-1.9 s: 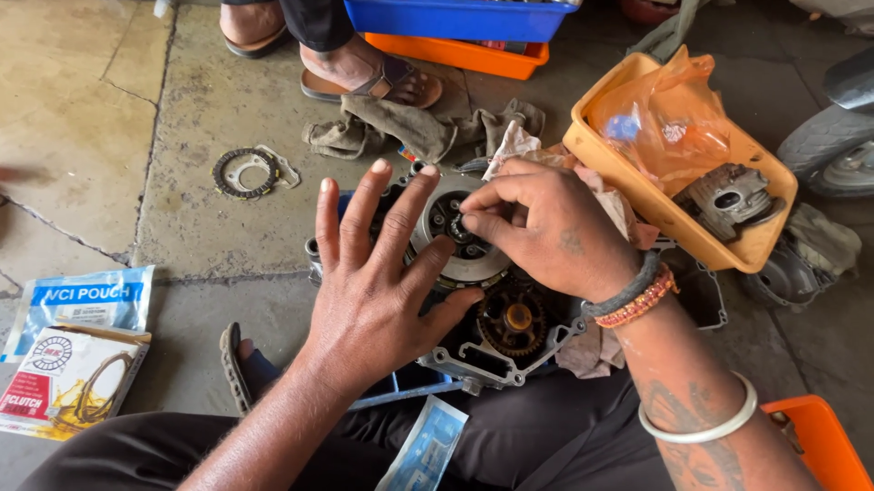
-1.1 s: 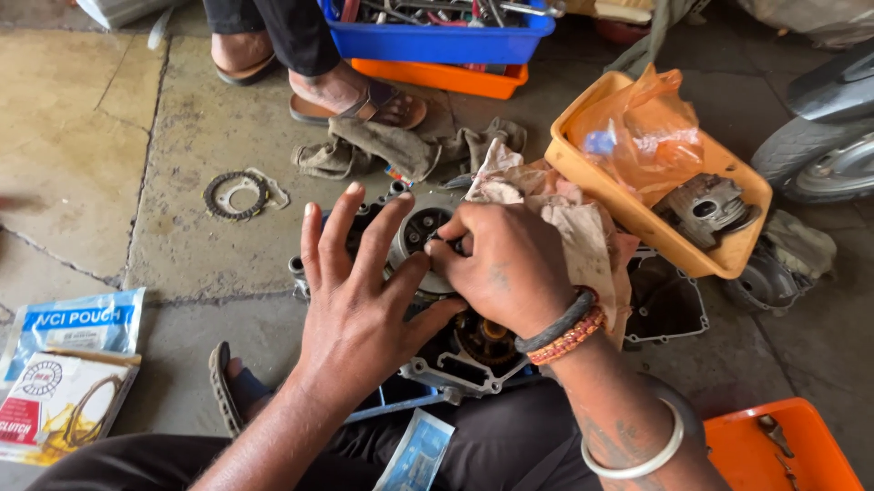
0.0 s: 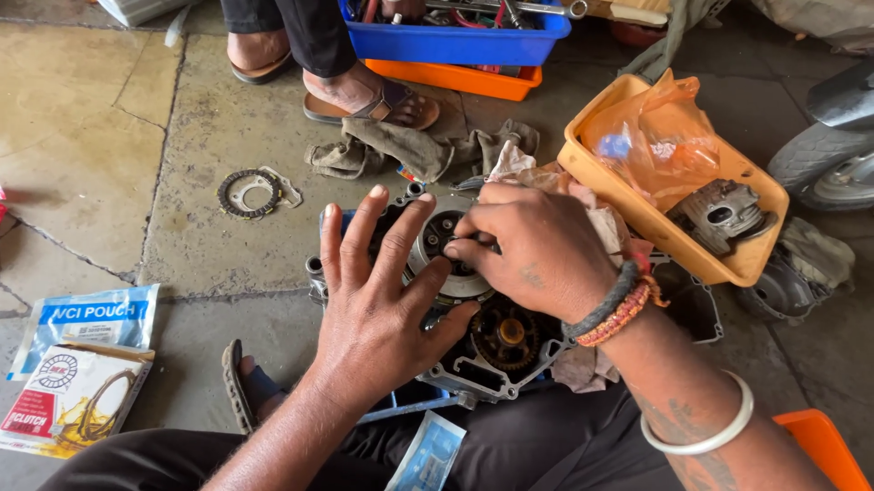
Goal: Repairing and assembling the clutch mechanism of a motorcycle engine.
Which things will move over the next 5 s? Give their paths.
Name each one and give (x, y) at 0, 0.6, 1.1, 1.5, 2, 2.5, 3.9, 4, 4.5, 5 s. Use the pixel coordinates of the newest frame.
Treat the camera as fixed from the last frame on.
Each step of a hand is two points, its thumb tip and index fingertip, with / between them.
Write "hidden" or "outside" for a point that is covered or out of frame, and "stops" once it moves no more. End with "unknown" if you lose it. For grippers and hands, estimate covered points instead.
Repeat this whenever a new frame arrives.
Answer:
right hand: (452, 252)/(469, 243) (448, 251)/(453, 236) (466, 244)/(454, 239) (454, 247)/(453, 234) (473, 235)/(461, 219) (454, 254)/(453, 240) (445, 246)/(465, 236) (447, 251)/(460, 232) (458, 253)/(459, 234) (466, 245)/(459, 231)

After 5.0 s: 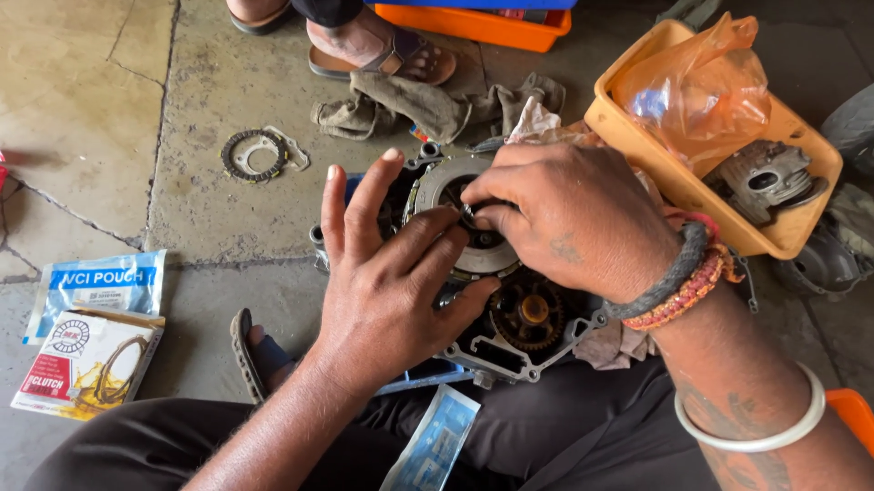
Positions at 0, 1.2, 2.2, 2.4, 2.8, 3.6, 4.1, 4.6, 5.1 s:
left hand: (490, 284)/(457, 238) (491, 285)/(459, 239) (491, 284)/(457, 190) (485, 286)/(446, 185) (482, 285)/(446, 187) (481, 286)/(449, 192) (479, 286)/(450, 194) (483, 286)/(454, 195) (486, 285)/(459, 209)
right hand: (482, 216)/(476, 201) (478, 225)/(471, 203) (482, 226)/(468, 210) (484, 227)/(470, 209) (493, 216)/(483, 194) (466, 224)/(491, 207) (475, 229)/(486, 209) (489, 213)/(481, 203) (491, 219)/(483, 206)

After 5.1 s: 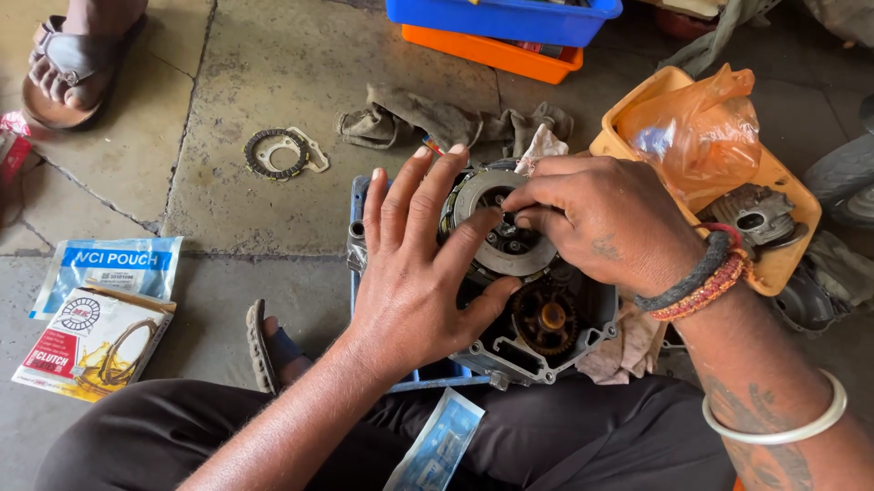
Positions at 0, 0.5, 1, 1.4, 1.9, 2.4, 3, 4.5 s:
left hand: (511, 283)/(494, 209) (516, 286)/(487, 244) (513, 287)/(490, 240) (515, 286)/(484, 247) (515, 285)/(484, 247) (516, 285)/(484, 247) (509, 292)/(487, 249) (517, 309)/(497, 264)
right hand: (520, 222)/(513, 210) (508, 229)/(499, 215) (499, 233)/(520, 214) (516, 199)/(530, 212) (516, 189)/(529, 216) (526, 177)/(532, 213) (502, 236)/(508, 210) (516, 243)/(516, 218)

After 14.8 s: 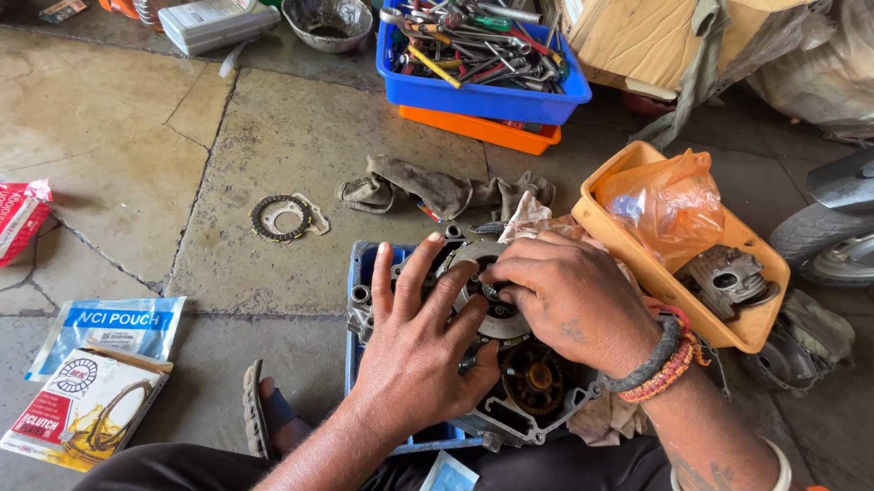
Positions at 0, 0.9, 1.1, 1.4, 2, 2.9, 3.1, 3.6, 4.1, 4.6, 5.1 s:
right hand: (514, 290)/(494, 277) (507, 293)/(492, 285) (498, 298)/(491, 284) (504, 295)/(488, 271) (494, 272)/(504, 269) (512, 261)/(513, 282) (510, 260)/(510, 280) (510, 257)/(518, 287) (491, 293)/(492, 283) (496, 298)/(492, 276) (493, 297)/(496, 285)

